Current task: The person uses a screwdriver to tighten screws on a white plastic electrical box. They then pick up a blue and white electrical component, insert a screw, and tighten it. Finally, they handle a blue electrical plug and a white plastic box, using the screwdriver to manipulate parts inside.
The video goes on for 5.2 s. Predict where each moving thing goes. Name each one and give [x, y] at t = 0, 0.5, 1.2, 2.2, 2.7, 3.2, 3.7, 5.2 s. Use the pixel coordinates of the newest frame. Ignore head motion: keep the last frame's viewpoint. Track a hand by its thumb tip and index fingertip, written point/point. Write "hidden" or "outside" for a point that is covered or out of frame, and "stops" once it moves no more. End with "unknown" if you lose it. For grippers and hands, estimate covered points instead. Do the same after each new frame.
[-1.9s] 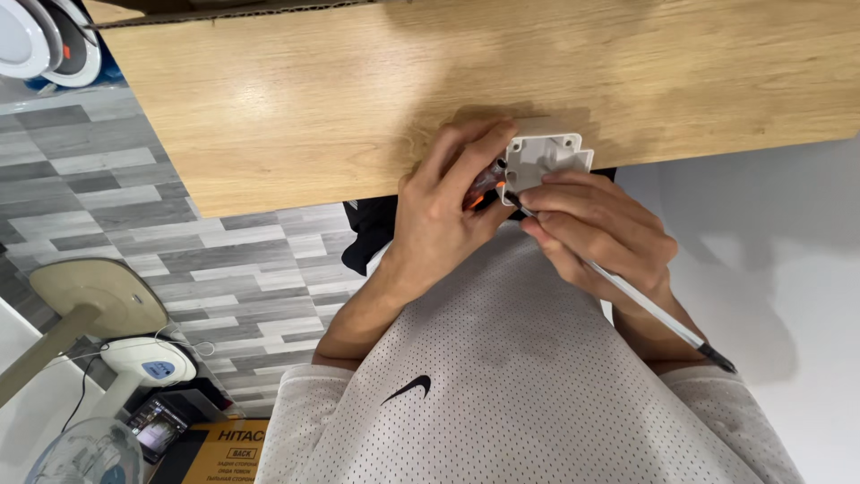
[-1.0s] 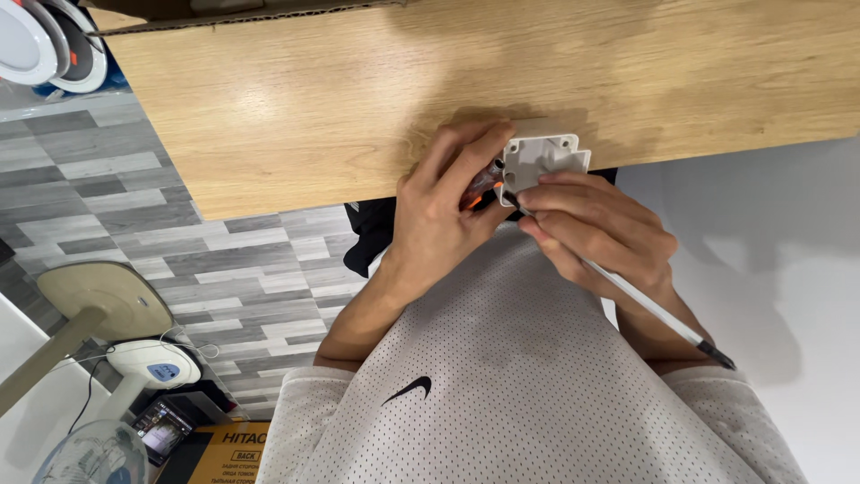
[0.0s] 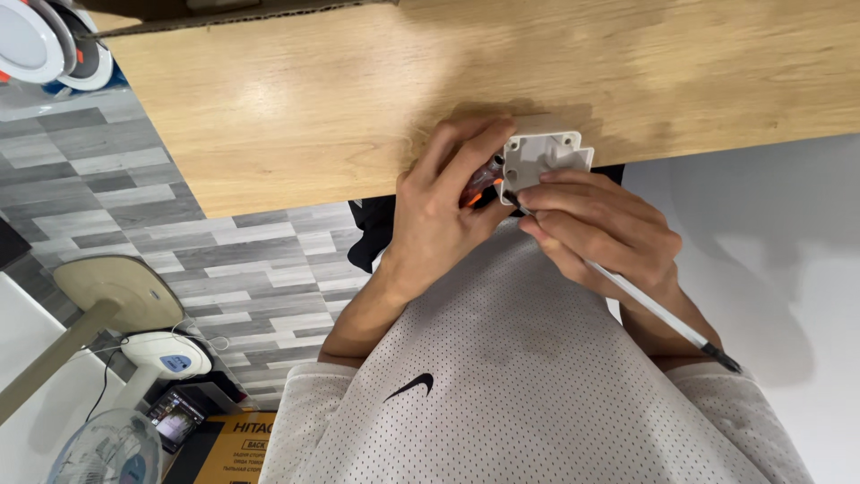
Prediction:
white plastic electrical box: [543, 159] [543, 160] [546, 160] [488, 145] [511, 166] [496, 163] [504, 165] [505, 164]
metal screwdriver shaft: [623, 284] [626, 287] [635, 286] [724, 271] [703, 261] [676, 231] [672, 230] [644, 264]
orange screwdriver handle: [482, 183] [482, 183] [484, 182] [449, 228] [475, 251] [468, 252] [452, 255] [449, 204]
left hand: [525, 176]/[516, 125] [531, 180]/[517, 127] [534, 180]/[518, 127] [441, 165]/[474, 143] [461, 159]/[537, 172] [415, 181]/[519, 199] [460, 197]/[465, 235] [544, 206]/[481, 125]
right hand: [522, 217]/[529, 219] [526, 227]/[535, 228] [532, 229]/[542, 233] [640, 236]/[648, 220] [614, 235]/[618, 204] [590, 197]/[598, 180] [583, 193]/[593, 173] [572, 204]/[574, 193]

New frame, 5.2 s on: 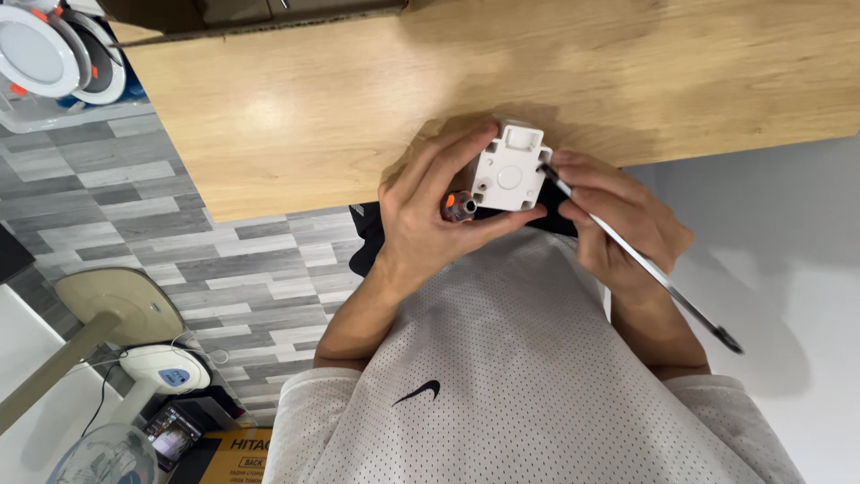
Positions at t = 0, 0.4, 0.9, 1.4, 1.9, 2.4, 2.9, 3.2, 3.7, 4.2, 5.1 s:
metal screwdriver shaft: [641, 259] [642, 262] [654, 261] [662, 255] [663, 257] [666, 251] [666, 252] [670, 250] [664, 257] [667, 248] [665, 254]

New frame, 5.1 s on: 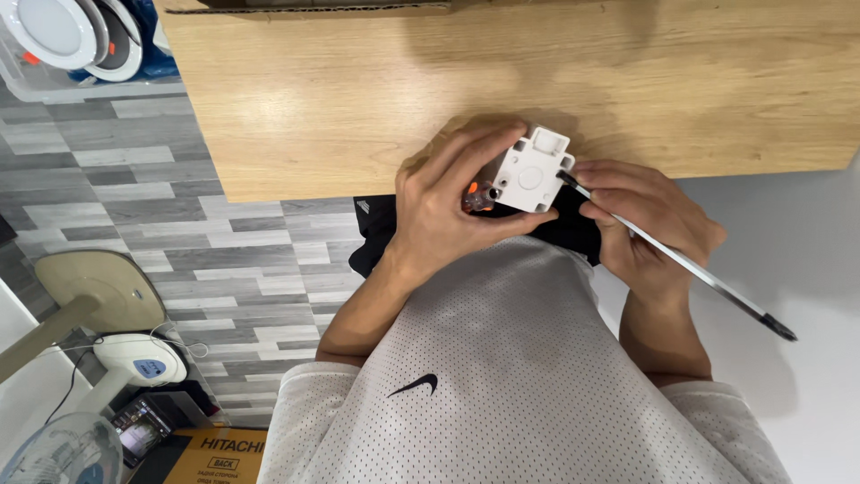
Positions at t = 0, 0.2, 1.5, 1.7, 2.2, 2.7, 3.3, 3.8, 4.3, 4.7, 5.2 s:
white plastic electrical box: [533, 171] [533, 171] [526, 169] [527, 169] [526, 168] [527, 169] [528, 161] [526, 148] [519, 146] [508, 153] [508, 153]
metal screwdriver shaft: [676, 255] [662, 258] [614, 265] [615, 265] [611, 264] [609, 267] [615, 257] [624, 230] [641, 231] [626, 253] [641, 356]
orange screwdriver handle: [480, 196] [479, 194] [475, 197] [475, 197] [474, 196] [476, 198] [477, 189] [475, 174] [470, 178] [457, 239] [471, 341]
left hand: [558, 206]/[514, 130] [557, 205]/[515, 128] [551, 215]/[515, 137] [555, 221]/[515, 137] [555, 215]/[516, 136] [552, 213]/[517, 137] [553, 206]/[518, 125] [548, 190]/[521, 106] [534, 189]/[506, 108] [497, 247]/[460, 173] [518, 329]/[523, 304]
right hand: [590, 198]/[588, 200] [575, 207]/[582, 201] [535, 217]/[538, 214] [537, 220]/[540, 214] [529, 213]/[534, 210] [526, 213]/[532, 212] [532, 202]/[527, 205] [519, 187]/[528, 183] [577, 205]/[575, 186] [585, 247]/[561, 218] [579, 353]/[560, 328]

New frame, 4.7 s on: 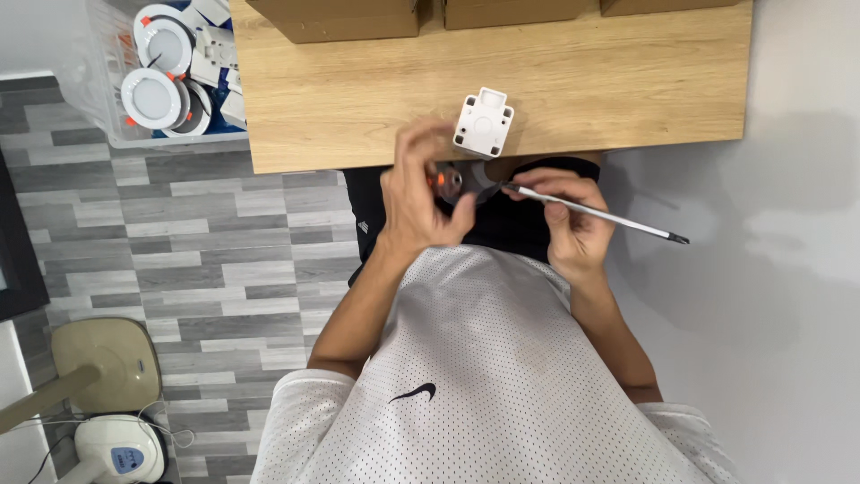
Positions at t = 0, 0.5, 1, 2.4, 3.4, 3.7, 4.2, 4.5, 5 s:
white plastic electrical box: [484, 124] [484, 124] [484, 124] [484, 124] [496, 153] [502, 162] [502, 169] [493, 193] [478, 188]
metal screwdriver shaft: [597, 212] [613, 279] [597, 273] [540, 213] [459, 74] [457, 74] [454, 64] stops
orange screwdriver handle: [445, 181] [456, 263] hidden [405, 193] [375, 112] [376, 110] [357, 115] stops
left hand: [480, 199]/[449, 142] [502, 271]/[506, 249] [501, 291]/[507, 267] [453, 212]/[442, 185] [403, 105]/[389, 92] [410, 110]/[394, 93] [500, 215]/[494, 127] [461, 173]/[498, 154] [446, 161]/[505, 169]
right hand: [558, 202]/[538, 188] [557, 280]/[540, 267] [527, 286]/[519, 285] [505, 234]/[521, 191] [479, 179]/[518, 109] [486, 189]/[520, 118] [472, 208]/[499, 141] [460, 210]/[487, 147] [445, 206]/[471, 134]

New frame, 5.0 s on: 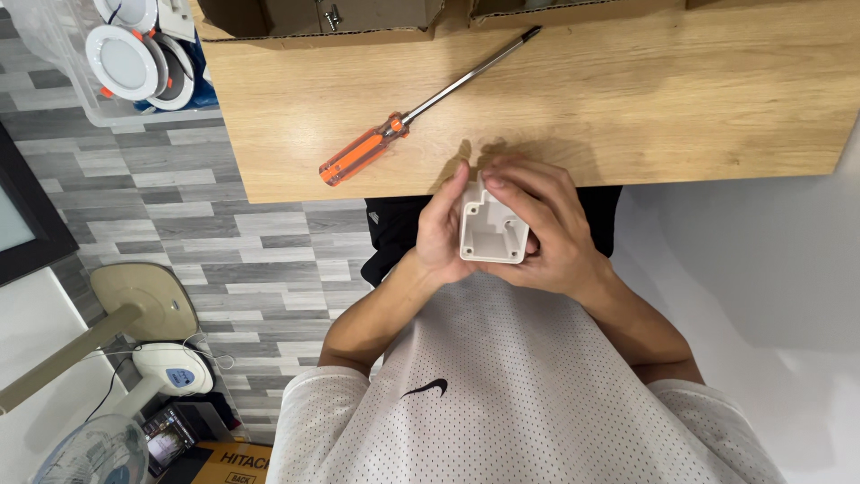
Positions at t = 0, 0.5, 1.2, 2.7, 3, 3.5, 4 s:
left hand: [458, 179]/[523, 187] [455, 164]/[515, 168] [468, 192]/[511, 161] [466, 195]/[506, 165] stops
right hand: [457, 248]/[486, 182] [467, 262]/[497, 203] [464, 253]/[490, 229] [471, 256]/[502, 229] [474, 255]/[501, 228] [473, 253]/[500, 227] [470, 254]/[512, 226]

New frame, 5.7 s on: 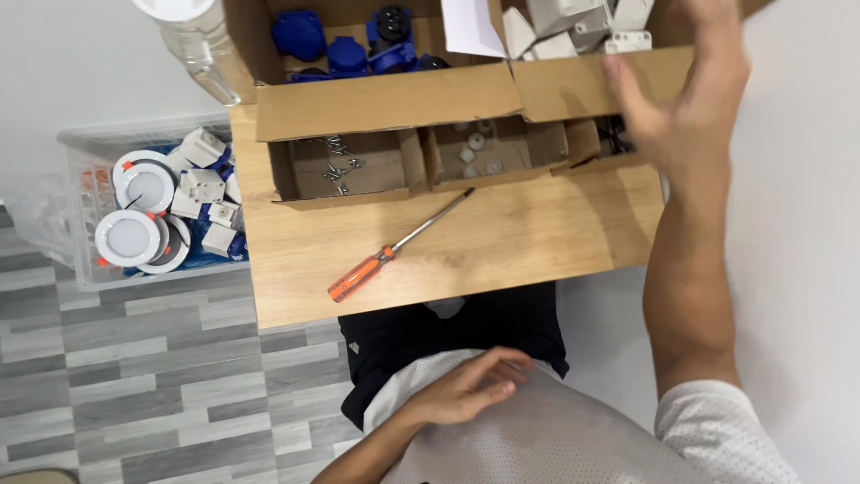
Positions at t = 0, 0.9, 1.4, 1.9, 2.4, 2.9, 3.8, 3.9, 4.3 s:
blue and white electrical socket: hidden [196, 253] [196, 253] [222, 236] [190, 240] [369, 306] [502, 271] stops
left hand: [511, 384]/[527, 361] [454, 416]/[476, 390] [268, 313]/[275, 309] [233, 253]/[205, 228] [215, 251]/[171, 234] [402, 341]/[341, 282] [502, 271]/[506, 253] [506, 271]/[505, 254] [528, 286]/[499, 269]

